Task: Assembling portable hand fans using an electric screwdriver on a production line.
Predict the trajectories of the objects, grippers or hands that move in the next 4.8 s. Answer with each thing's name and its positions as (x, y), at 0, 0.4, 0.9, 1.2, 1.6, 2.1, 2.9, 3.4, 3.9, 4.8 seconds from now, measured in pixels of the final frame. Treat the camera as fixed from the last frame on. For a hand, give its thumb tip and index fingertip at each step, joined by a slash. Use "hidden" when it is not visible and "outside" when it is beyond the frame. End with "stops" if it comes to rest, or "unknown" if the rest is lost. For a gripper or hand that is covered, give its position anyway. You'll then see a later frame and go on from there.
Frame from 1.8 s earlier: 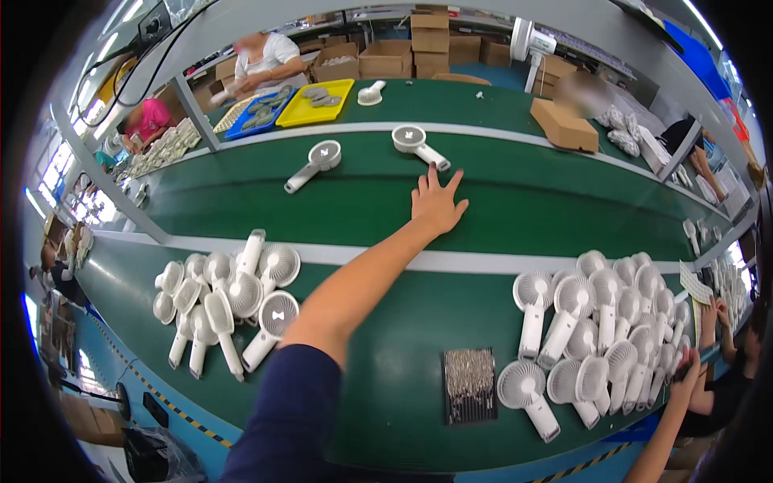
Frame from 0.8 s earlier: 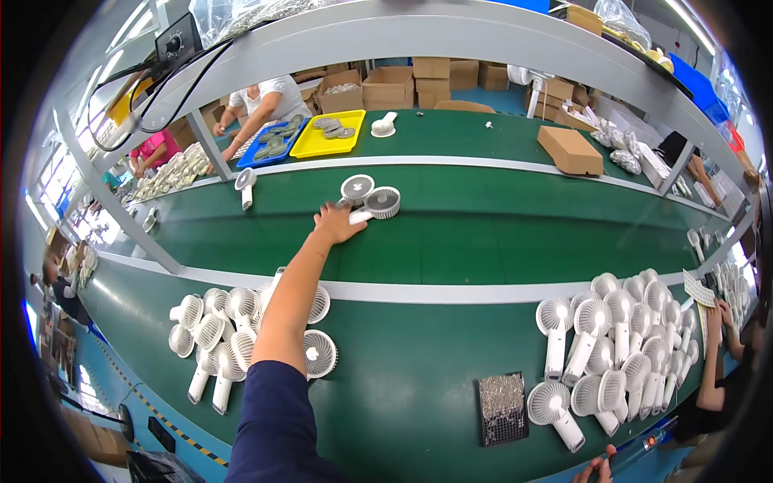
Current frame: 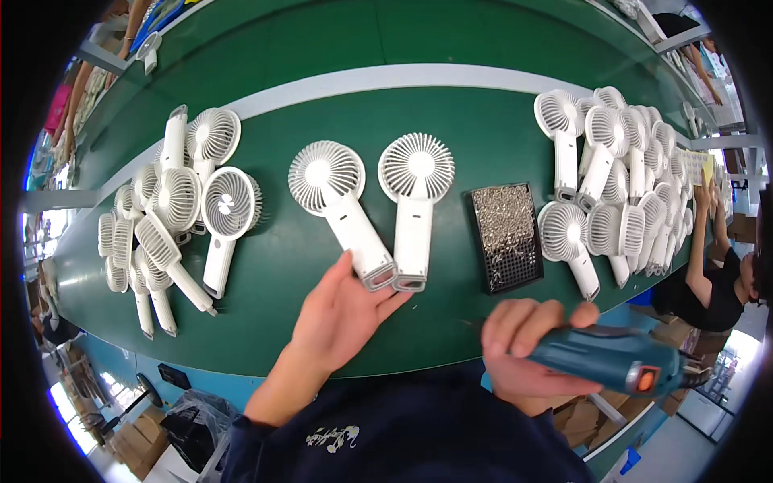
white handheld fan: (414, 203) (408, 242) (399, 231) (404, 223) (404, 223) (404, 223) (404, 223) (404, 223) (404, 223) (417, 217)
teal electric screwdriver: (598, 356) (548, 345) (535, 348) (582, 346) (568, 332) (511, 377) (575, 398) (643, 306) (639, 303) (638, 296)
left hand: (333, 244)/(381, 233) (348, 326)/(340, 286) (393, 322)/(416, 277) (409, 336)/(418, 295) (418, 340)/(420, 328) (414, 321)/(419, 308) (417, 313)/(423, 303) (431, 297)/(434, 291) (427, 299)/(433, 291) (418, 310)/(429, 279)
right hand: (612, 374)/(597, 301) (556, 382)/(522, 310) (557, 388)/(519, 305) (618, 369)/(609, 300) (616, 350)/(594, 282) (513, 381)/(533, 353) (588, 425)/(607, 367) (655, 351)/(657, 261) (656, 343)/(649, 253) (658, 338)/(648, 252)

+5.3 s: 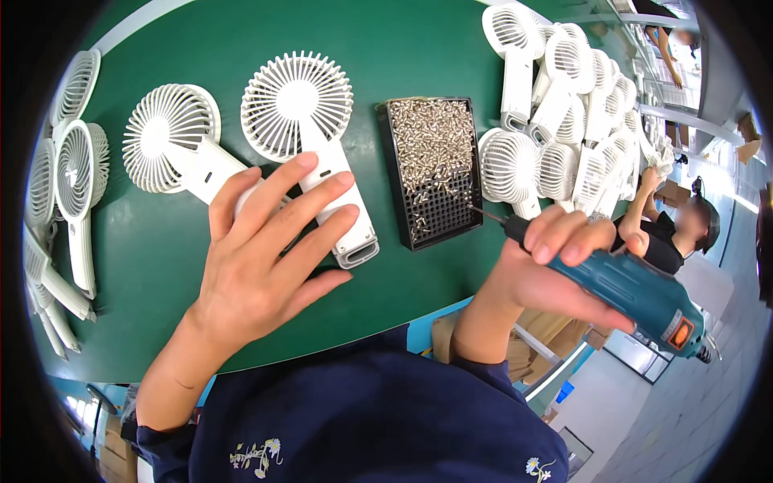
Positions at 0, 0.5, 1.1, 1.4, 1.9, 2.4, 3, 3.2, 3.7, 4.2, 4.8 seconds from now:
white handheld fan: (314, 147) (333, 141) stops
white handheld fan: (197, 159) (197, 159) (197, 159) (197, 159) (197, 159) (197, 159) (216, 195) (216, 196) (252, 208) (263, 215) (265, 214)
teal electric screwdriver: (616, 285) (522, 410) (493, 412) (593, 340) (524, 384) (623, 287) (611, 268) (612, 266) (619, 292) (529, 398) (537, 397)
left hand: (325, 277)/(342, 219) (336, 268)/(352, 218) (341, 264)/(358, 217) (339, 269)/(357, 218) (338, 267)/(357, 219) (303, 267)/(310, 201) (299, 274)/(329, 234) (302, 275)/(327, 236) (316, 286)/(326, 246) (327, 280)/(339, 246) (329, 279)/(341, 248)
right hand: (627, 341)/(650, 235) (522, 411)/(563, 390) (478, 413)/(513, 376) (625, 394)/(660, 313) (555, 443)/(552, 337) (642, 343)/(654, 248) (633, 311)/(634, 220) (632, 310)/(634, 220) (630, 345)/(651, 242) (551, 410)/(579, 377) (556, 418)/(562, 366)

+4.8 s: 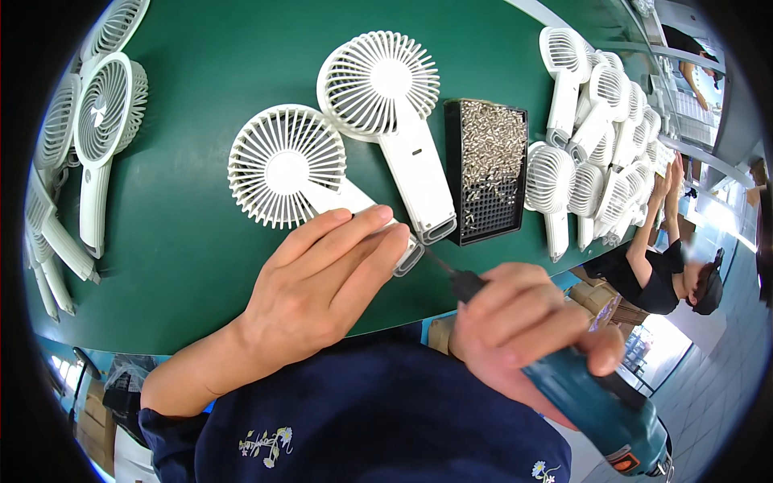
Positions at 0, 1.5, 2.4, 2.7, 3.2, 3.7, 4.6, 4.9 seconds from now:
white handheld fan: (321, 188) (326, 189) (313, 192) (314, 191) (312, 191) (310, 191) (329, 268) (345, 298)
teal electric screwdriver: (577, 386) (611, 368) (533, 417) (539, 414) (523, 417) (597, 351) (479, 292) (454, 355)
right hand: (589, 407)/(602, 358) (626, 401)/(660, 339) (477, 408)/(555, 407) (486, 412)/(560, 401) (472, 413)/(543, 398) (586, 399)/(582, 284) (407, 314)/(429, 295) (395, 335)/(422, 320)

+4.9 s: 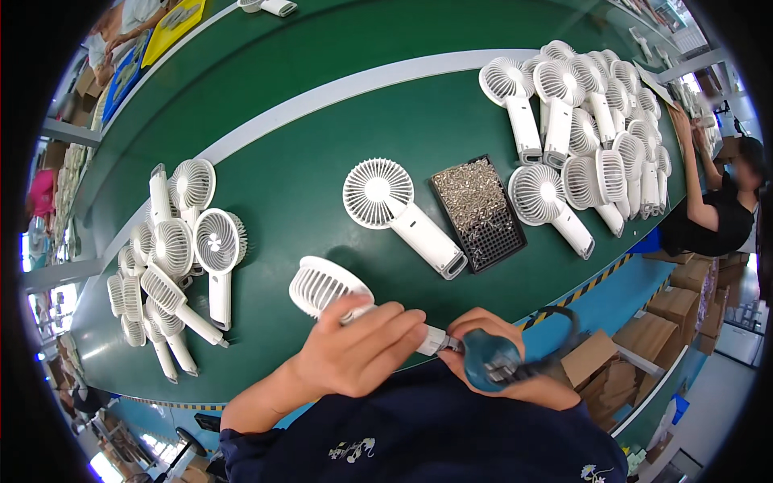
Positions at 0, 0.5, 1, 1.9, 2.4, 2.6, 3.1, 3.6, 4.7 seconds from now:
white handheld fan: (401, 213) (401, 213) (401, 213) (377, 254) (443, 286) (429, 296) (419, 283) (570, 193) hidden
white handheld fan: (368, 310) (367, 331) (560, 265) (667, 156) (667, 156) (667, 156) (667, 156) (667, 156) hidden
teal electric screwdriver: (493, 359) (500, 396) (633, 319) (680, 201) (558, 291) (551, 293) (521, 287) (657, 261) (671, 176)
white handheld fan: (266, 5) (266, 5) (266, 5) (266, 5) (266, 5) (266, 5) (266, 5) (266, 5) outside
left hand: (401, 338)/(410, 327) (404, 360)/(414, 325) (466, 360)/(503, 275) (388, 293)/(412, 259) (463, 322)/(493, 280) (448, 330)/(474, 291) (426, 312)/(458, 276) (494, 287)/(543, 269) outside
right hand: (442, 351)/(458, 335) (445, 364)/(455, 349) (582, 320)/(582, 306) (668, 194)/(663, 204) (511, 330)/(518, 305) (500, 331)/(509, 311) (488, 328)/(485, 291) (627, 262)/(619, 257) (680, 161)/(678, 165)

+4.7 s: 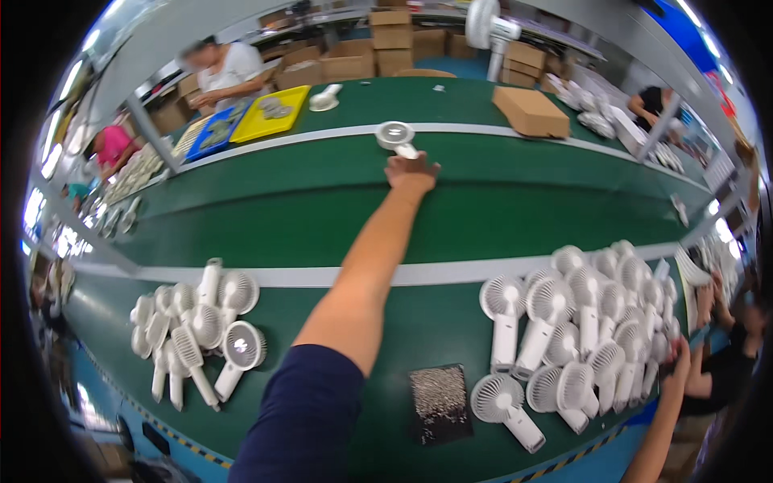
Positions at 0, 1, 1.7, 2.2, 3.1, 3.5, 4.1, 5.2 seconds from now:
teal electric screwdriver: (668, 356) (442, 459) (497, 472) (527, 462) (481, 473) (494, 447) (455, 474) outside
white handheld fan: (399, 140) (348, 382) (348, 382) (371, 371) stops
white handheld fan: (239, 356) (235, 352) (302, 389) (329, 389) stops
left hand: (439, 169)/(423, 159) (261, 380)/(240, 356) (299, 429)/(294, 395) (379, 438)/(390, 411) (389, 443)/(384, 436) (390, 454)/(389, 439) (389, 437)/(393, 412) (389, 437)/(395, 412)
right hand: (680, 338)/(678, 343) (402, 471)/(410, 449) outside/(486, 439) outside/(528, 427) outside/(497, 436) (528, 466)/(496, 415) outside/(455, 437) outside/(484, 452)

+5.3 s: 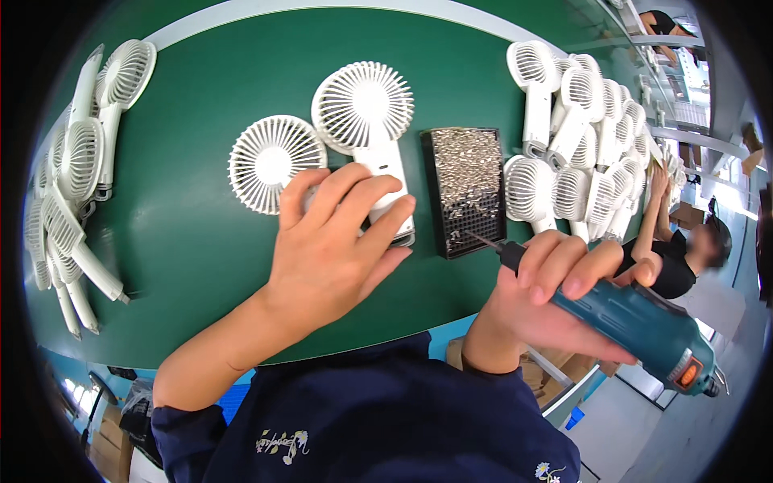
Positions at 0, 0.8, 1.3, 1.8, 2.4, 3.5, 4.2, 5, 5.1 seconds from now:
teal electric screwdriver: (626, 324) (606, 291) (615, 297) (611, 296) (609, 299) (584, 299) (585, 308) (581, 304) (580, 301)
left hand: (388, 253)/(406, 206) (387, 250)/(405, 206) (410, 275)/(417, 259) (409, 275)/(414, 263) (408, 270)/(416, 255) (390, 246)/(413, 217) (388, 242)/(414, 215) (385, 237)/(409, 213) (385, 236)/(407, 212)
right hand: (637, 364)/(659, 263) (621, 338)/(620, 234) (645, 332)/(630, 238) (637, 330)/(618, 236) (630, 338)/(617, 245) (623, 369)/(615, 231) (617, 377)/(620, 235) (614, 368)/(612, 240) (612, 365)/(603, 234)

